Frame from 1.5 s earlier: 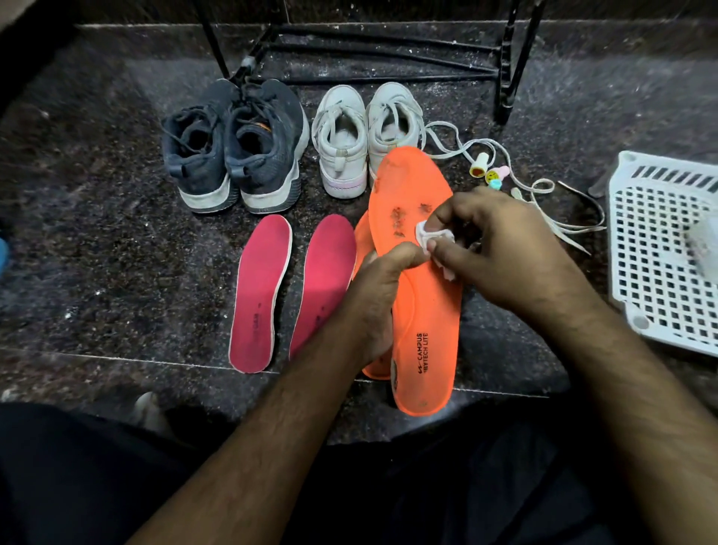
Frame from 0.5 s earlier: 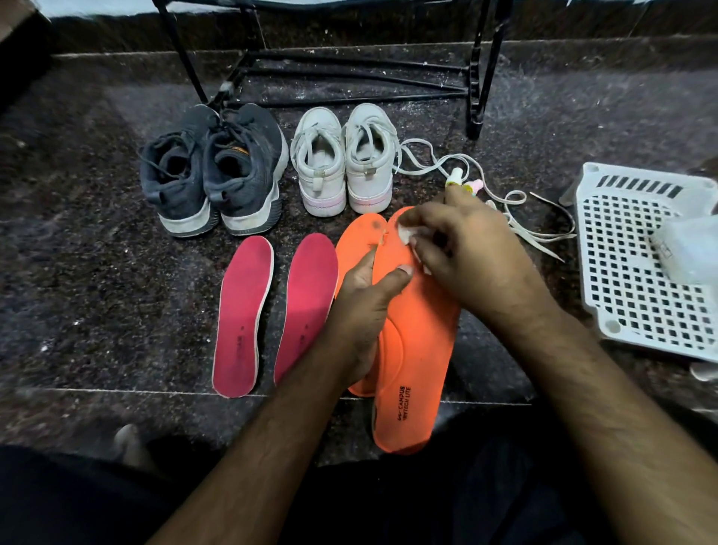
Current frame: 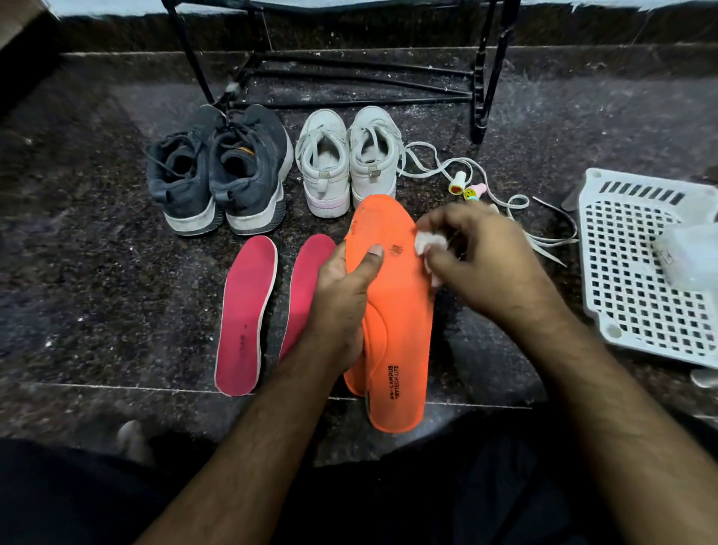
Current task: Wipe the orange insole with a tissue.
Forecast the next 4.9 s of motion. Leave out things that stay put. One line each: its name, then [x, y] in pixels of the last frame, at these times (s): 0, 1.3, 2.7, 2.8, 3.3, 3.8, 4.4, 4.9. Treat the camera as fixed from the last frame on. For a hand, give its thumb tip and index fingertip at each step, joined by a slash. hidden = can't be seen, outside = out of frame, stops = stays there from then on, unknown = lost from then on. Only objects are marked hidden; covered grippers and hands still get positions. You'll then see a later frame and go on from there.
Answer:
orange insole: [395, 309] [384, 305] [432, 312] [434, 311] [441, 316] stops
white tissue: [430, 245] [432, 298] [468, 328] [466, 325] [422, 292] [405, 276] [405, 270] [383, 274]
left hand: [381, 253]/[380, 241] [353, 246]/[352, 240] [417, 287]/[408, 266] [408, 282]/[407, 266] [397, 268]/[406, 262] [403, 279]/[400, 272] [388, 270]/[390, 259] [349, 245]/[347, 242]
right hand: [434, 249]/[419, 229] [427, 277]/[420, 272] [455, 285]/[466, 281] [453, 285]/[466, 279] [415, 260]/[419, 266] [414, 262]/[408, 249] [422, 263]/[408, 255] [403, 276]/[417, 288]

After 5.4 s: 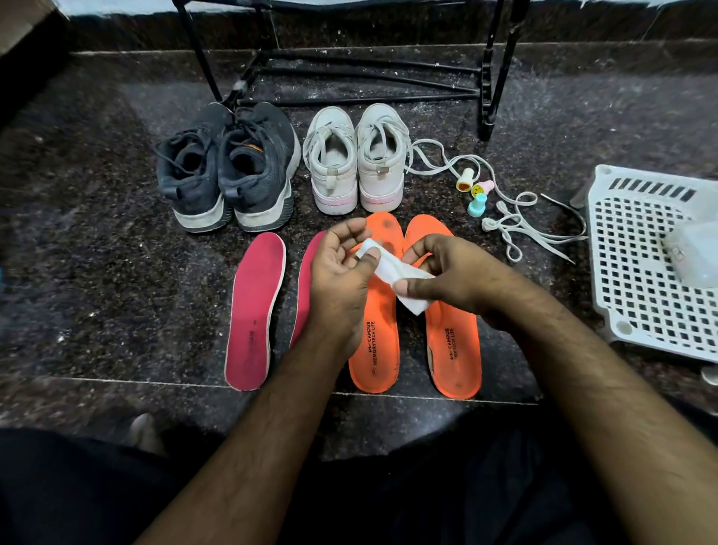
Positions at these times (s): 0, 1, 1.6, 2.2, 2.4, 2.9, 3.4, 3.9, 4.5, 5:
white tissue: [395, 273] [392, 250] [402, 236] [508, 224] [564, 217] [685, 200] outside outside [713, 246] outside
left hand: [377, 256]/[364, 227] [379, 243]/[377, 243] [401, 260]/[391, 225] [499, 242]/[489, 208] [553, 218]/[545, 185] [673, 189]/[663, 191] outside [711, 243]/outside [694, 233]/[697, 227] [684, 266]/[698, 249]
right hand: [393, 291]/[403, 266] [404, 255]/[393, 246] [404, 269]/[396, 230] [518, 237]/[506, 205] [574, 214]/[573, 190] [707, 182]/[698, 193] outside outside outside outside

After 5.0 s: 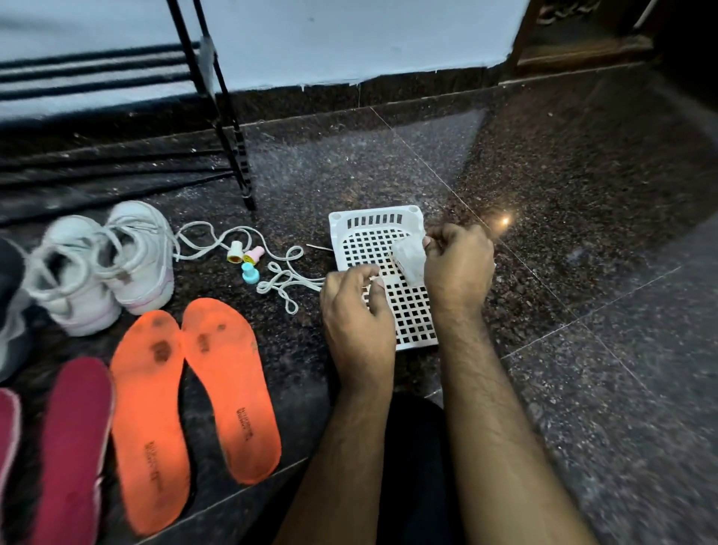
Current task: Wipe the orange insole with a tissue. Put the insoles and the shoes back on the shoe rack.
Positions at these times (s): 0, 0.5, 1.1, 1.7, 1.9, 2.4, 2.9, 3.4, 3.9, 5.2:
orange insole: [232, 384] [232, 384] [232, 384] [222, 376] [225, 371] [226, 386] [220, 401] [148, 441] outside [129, 33]
orange insole: [148, 416] [148, 416] [148, 416] [150, 406] [157, 402] [170, 418] [143, 459] [75, 493] outside [63, 69]
left hand: [375, 286]/[377, 271] [264, 360]/[259, 338] [110, 514]/[108, 484] [164, 484]/[134, 463] [179, 488]/[130, 462] [182, 517]/[123, 436] [136, 543]/[103, 464] outside outside [51, 85]/[6, 29]
right hand: [428, 236]/[437, 224] [314, 303]/[315, 292] [185, 451]/[192, 428] [201, 470]/[231, 407] [210, 480]/[238, 409] [191, 487]/[238, 408] [182, 497]/[234, 417] outside/[174, 445] outside [132, 95]/[148, 65]

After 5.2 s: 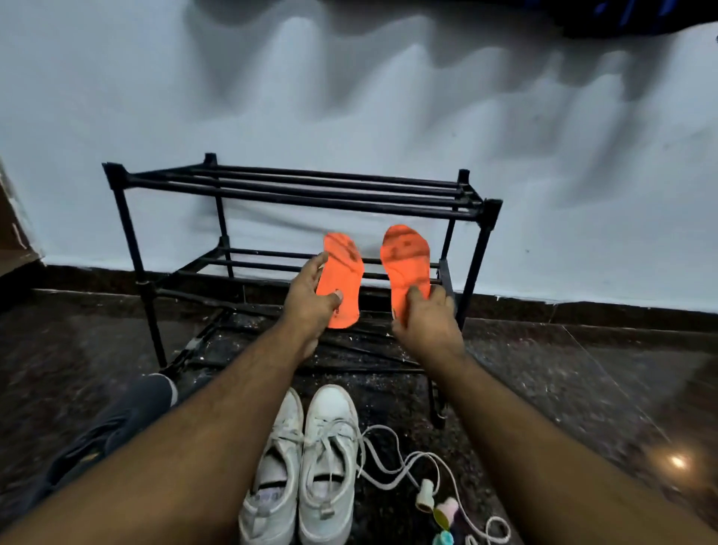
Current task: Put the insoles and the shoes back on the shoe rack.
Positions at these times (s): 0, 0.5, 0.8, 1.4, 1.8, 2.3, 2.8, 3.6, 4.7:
orange insole: [407, 270] [406, 293] stops
orange insole: [341, 279] [345, 299] [344, 297] [339, 292] stops
left hand: [339, 300]/[328, 258] [364, 331]/[342, 295] [329, 342]/[344, 305] [296, 360]/[300, 345] outside outside outside outside outside
right hand: [395, 319]/[413, 295] [383, 397]/[401, 351] [387, 392]/[395, 354] [361, 413]/[378, 355] outside/[344, 475] outside outside outside outside

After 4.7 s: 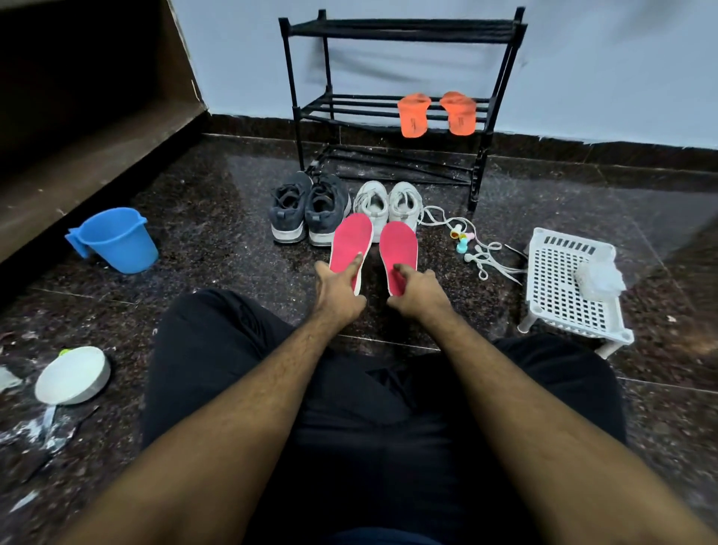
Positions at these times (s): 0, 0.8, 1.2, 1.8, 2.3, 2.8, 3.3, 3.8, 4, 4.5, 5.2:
pink insole: [350, 247] [331, 114] [342, 108] [343, 91] [357, 102] [353, 112] stops
pink insole: [398, 254] [409, 114] [410, 120] [387, 101] [382, 102] [380, 110] stops
white sneaker: [371, 203] [371, 203] [371, 203] [371, 203] [371, 203] [371, 203] [372, 205] [368, 225] [375, 193] outside outside
white sneaker: [405, 205] [405, 205] [405, 205] [405, 205] [405, 205] [405, 205] [404, 200] [404, 214] [417, 184] outside outside
left hand: [357, 299]/[357, 255] [331, 162]/[323, 116] [339, 147]/[326, 110] [336, 120]/[329, 97] [361, 124]/[350, 106] [369, 177]/[365, 164] [377, 234]/[375, 217] [374, 239]/[376, 235] [370, 211]/[375, 204] [409, 30]/[412, 15] outside
right hand: [388, 301]/[397, 266] [393, 171]/[416, 147] [398, 169]/[420, 150] [379, 132]/[392, 122] [365, 126]/[380, 118] [390, 169]/[399, 164] [392, 225]/[396, 214] [403, 230]/[399, 230] [411, 206]/[407, 205] [452, 35]/[454, 32] outside

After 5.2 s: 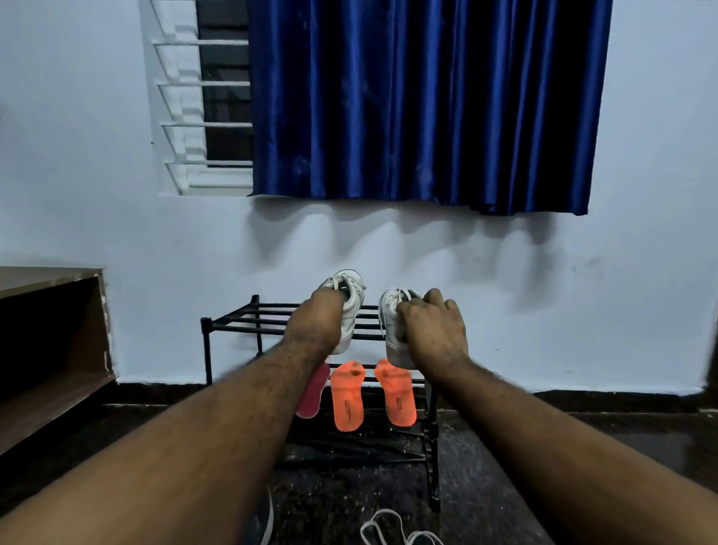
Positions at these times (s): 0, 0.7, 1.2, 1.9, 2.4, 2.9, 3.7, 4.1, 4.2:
white sneaker: [396, 320] [399, 304] stops
dark grey sneaker: outside outside outside outside outside [139, 540] [221, 298] [268, 282] [270, 295]
dark grey sneaker: [261, 519] [261, 519] [261, 519] [261, 519] [230, 541] [215, 533] [281, 307] [299, 295] [300, 299]
left hand: [337, 318]/[338, 308] [358, 341]/[363, 317] [361, 360]/[353, 328] outside outside outside [208, 323]/[211, 310] [258, 293]/[258, 278] [260, 310]/[261, 283]
right hand: [409, 323]/[402, 318] [399, 347]/[386, 312] [383, 361]/[384, 325] outside/[234, 543] outside outside [295, 348]/[274, 331] [311, 321]/[298, 300] [309, 324]/[297, 293]

